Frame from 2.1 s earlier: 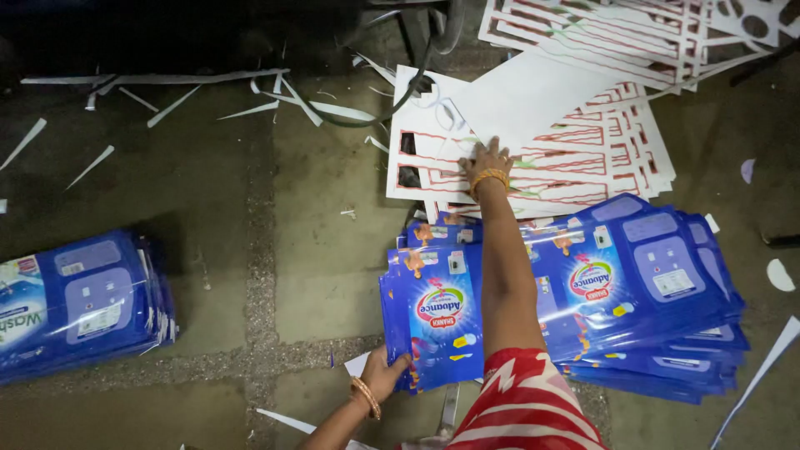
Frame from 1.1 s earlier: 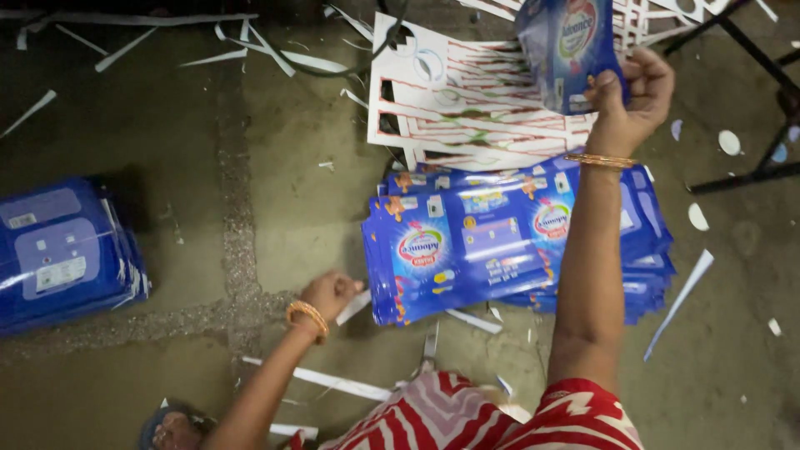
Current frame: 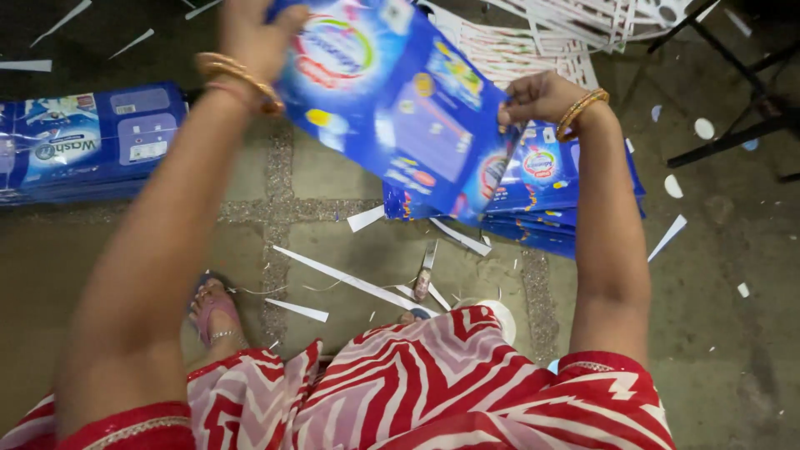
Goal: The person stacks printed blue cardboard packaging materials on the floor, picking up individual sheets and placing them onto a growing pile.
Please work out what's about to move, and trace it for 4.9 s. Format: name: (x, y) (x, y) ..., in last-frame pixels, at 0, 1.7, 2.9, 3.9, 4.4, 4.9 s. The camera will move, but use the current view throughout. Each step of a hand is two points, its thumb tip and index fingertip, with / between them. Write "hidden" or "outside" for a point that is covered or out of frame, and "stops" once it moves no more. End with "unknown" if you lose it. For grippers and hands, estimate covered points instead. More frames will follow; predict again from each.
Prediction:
blue printed packaging sheet: (412, 112) (531, 165) (512, 166) hidden hidden hidden
bundle of blue printed packaging sheets: (525, 169) hidden (513, 162) (456, 233) (464, 237) (392, 134)
left hand: (304, 16)/outside (398, 182)/(394, 187) (418, 172)/(412, 173) (389, 225)/(393, 246) (441, 238)/(426, 223) (334, 173)/(325, 152)

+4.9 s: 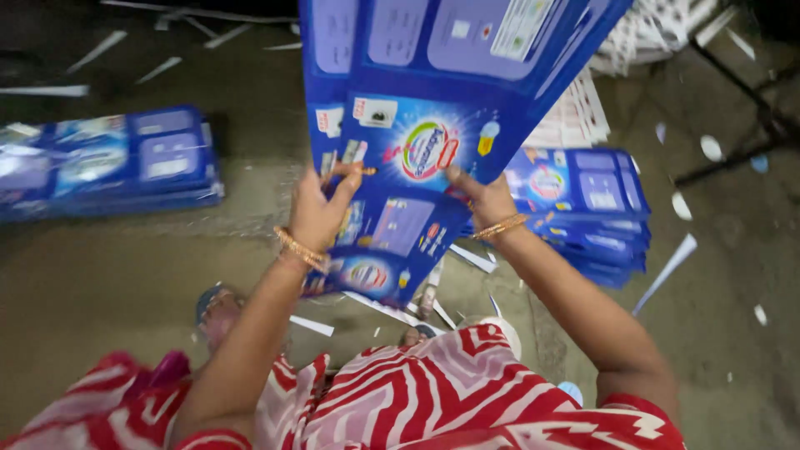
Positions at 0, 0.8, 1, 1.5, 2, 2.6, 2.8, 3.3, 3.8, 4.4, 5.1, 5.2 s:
bundle of blue printed packaging sheets: (419, 144) (367, 114) (361, 132) (336, 152) (291, 156) (291, 145) (290, 151) (289, 150) (335, 175) (337, 224) (331, 218) (332, 215)
left hand: (362, 181)/(354, 163) (336, 157)/(292, 127) (331, 155)/(315, 133) (304, 163)/(279, 137) (247, 157)/(228, 150) (236, 151)/(206, 147) (240, 159)/(206, 140) (244, 148)/(218, 139) (292, 111)/(283, 124) (300, 246)/(287, 241) (318, 304)/(290, 291) (323, 305)/(294, 293)
right hand: (451, 172)/(456, 163) (387, 141)/(395, 120) (389, 143)/(395, 134) (363, 166)/(371, 137) (327, 168)/(333, 161) (359, 187)/(367, 157) (350, 203)/(354, 180) (344, 210)/(346, 193) (370, 266)/(365, 253) (373, 296)/(379, 295) (381, 288)/(391, 290) (380, 289)/(388, 289)

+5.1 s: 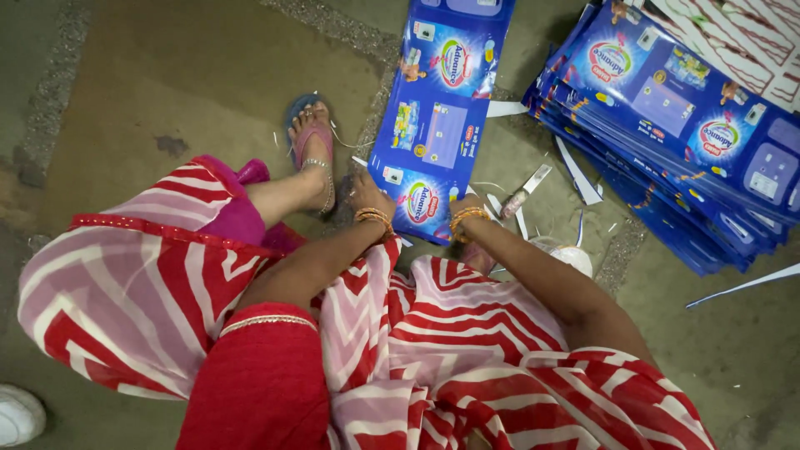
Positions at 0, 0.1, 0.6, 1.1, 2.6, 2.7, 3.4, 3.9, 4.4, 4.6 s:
bundle of blue printed packaging sheets: hidden hidden hidden hidden (713, 131) (713, 131) (713, 131) (713, 131) (716, 125) (732, 127)
left hand: (386, 194)/(363, 166) (391, 197)/(366, 170) (392, 195)/(366, 171) (391, 161)/(375, 132) (404, 91)/(387, 74) (408, 93)/(395, 76) (412, 86)/(401, 60) (413, 81)/(399, 64) (419, 82)/(400, 53) (422, 86)/(405, 58)
right hand: (451, 202)/(459, 208) (449, 201)/(456, 203) (452, 239)/(453, 234) (476, 176)/(484, 180) (469, 114)/(474, 114) (466, 115)/(472, 116) (469, 153)/(474, 155) (470, 154)/(474, 159) (570, 107)/(582, 105) (546, 101)/(589, 81)

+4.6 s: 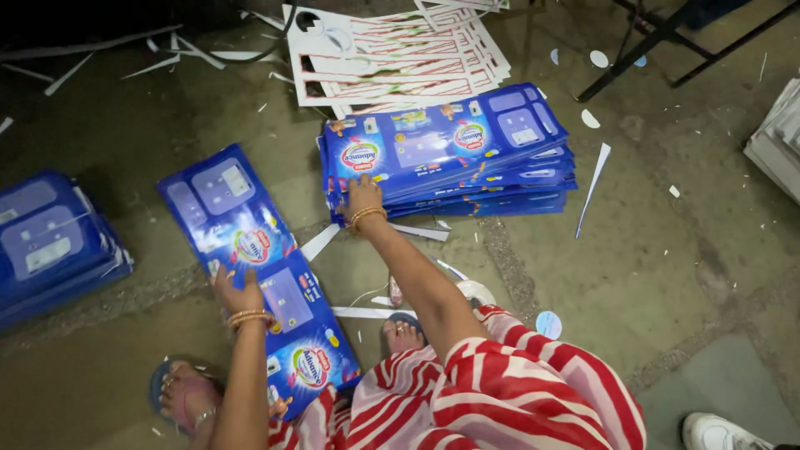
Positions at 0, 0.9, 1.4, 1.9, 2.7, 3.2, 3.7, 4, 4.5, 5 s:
bundle of blue printed packaging sheets: (444, 144) (456, 139) (431, 200) (409, 221) (428, 227) (447, 212) (472, 121) (463, 184) (468, 197) (474, 191)
left hand: (250, 271)/(220, 265) (247, 268)/(223, 262) (341, 253)/(353, 251) (354, 268)/(359, 267) (333, 227)/(364, 246) (401, 212)/(389, 206) (436, 175)/(425, 152) (429, 205)/(408, 169) (443, 221)/(425, 193) (445, 197)/(422, 175)
right hand: (339, 211)/(352, 180) (377, 180)/(377, 173) (404, 289)/(402, 274) (464, 239)/(471, 235) (453, 227)/(442, 230) (473, 227)/(468, 216) (480, 194)/(484, 185) (468, 199)/(478, 178) (484, 187)/(500, 161) (496, 181)/(511, 161)

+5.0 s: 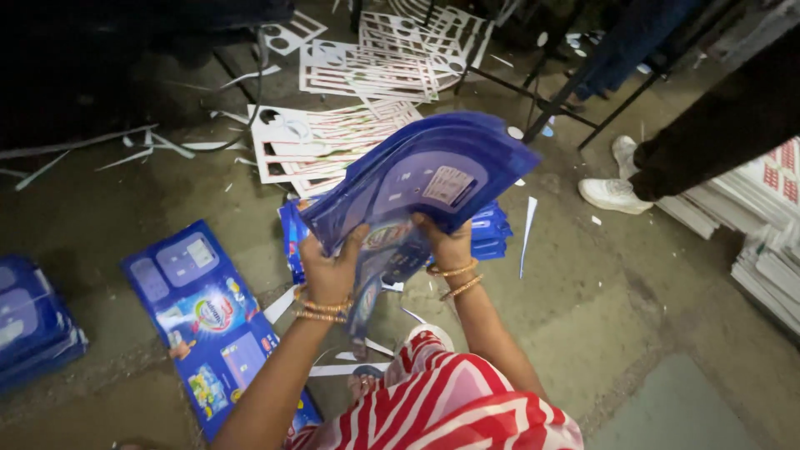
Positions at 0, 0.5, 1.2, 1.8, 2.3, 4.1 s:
bundle of blue printed packaging sheets: (394, 225) (383, 223) (366, 230) (367, 228) (369, 232) (366, 243)
left hand: (364, 228)/(344, 213) (355, 229)/(346, 222) (336, 237)/(323, 229) (340, 267)/(328, 256) (352, 279)/(332, 258) (346, 237)/(325, 214)
right hand: (413, 216)/(423, 198) (398, 236)/(401, 224) (398, 232)/(400, 223) (409, 230)/(409, 233) (407, 240)/(409, 226) (391, 268)/(395, 254)

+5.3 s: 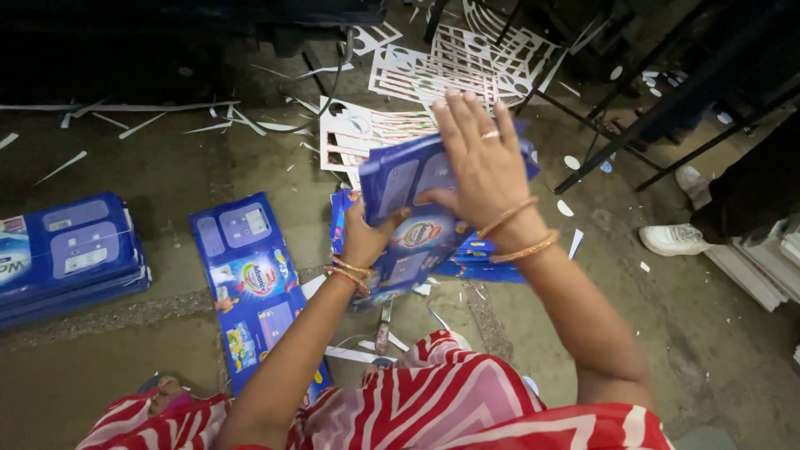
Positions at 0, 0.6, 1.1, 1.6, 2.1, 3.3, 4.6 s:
bundle of blue printed packaging sheets: (419, 219) (414, 229) (422, 226) (421, 230) (385, 242) (390, 242) (407, 236)
left hand: (407, 210)/(393, 192) (397, 204)/(386, 188) (394, 204)/(386, 195) (414, 230)/(398, 208) (369, 237)/(356, 215) (386, 211)/(375, 197) (402, 154)/(394, 149)
right hand: (419, 189)/(459, 89) (481, 183)/(517, 139) (465, 228)/(479, 234) (427, 250)/(443, 230) (417, 276)/(421, 263) (416, 287)/(429, 262) (409, 289)/(409, 274)

